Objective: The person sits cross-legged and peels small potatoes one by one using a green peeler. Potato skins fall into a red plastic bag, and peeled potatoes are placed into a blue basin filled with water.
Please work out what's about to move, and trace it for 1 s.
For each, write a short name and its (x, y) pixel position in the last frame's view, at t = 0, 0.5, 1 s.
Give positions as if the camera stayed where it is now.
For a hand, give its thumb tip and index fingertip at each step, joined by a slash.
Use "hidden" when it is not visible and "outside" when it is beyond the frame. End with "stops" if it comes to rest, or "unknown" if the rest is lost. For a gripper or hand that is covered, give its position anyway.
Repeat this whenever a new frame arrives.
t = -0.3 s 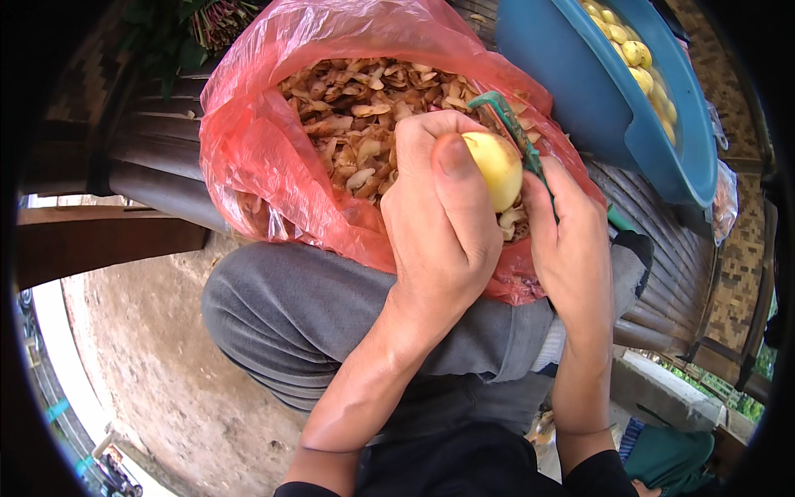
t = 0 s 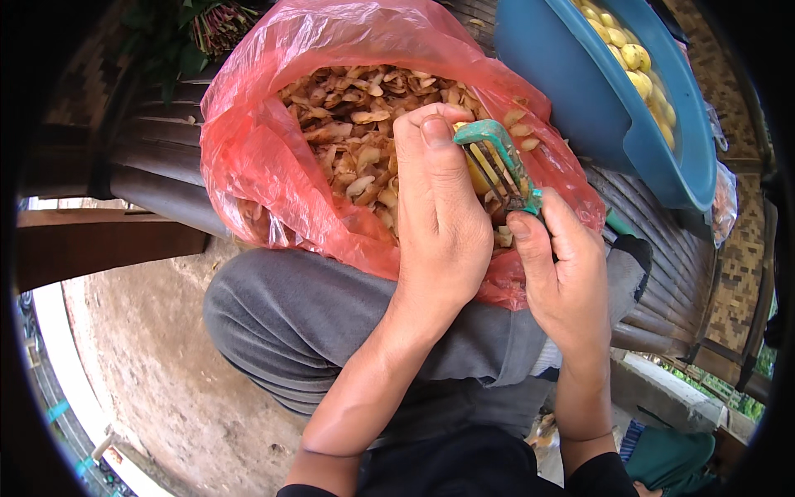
left hand: (431, 122)/(469, 133) (447, 131)/(469, 132) (445, 126)/(456, 133)

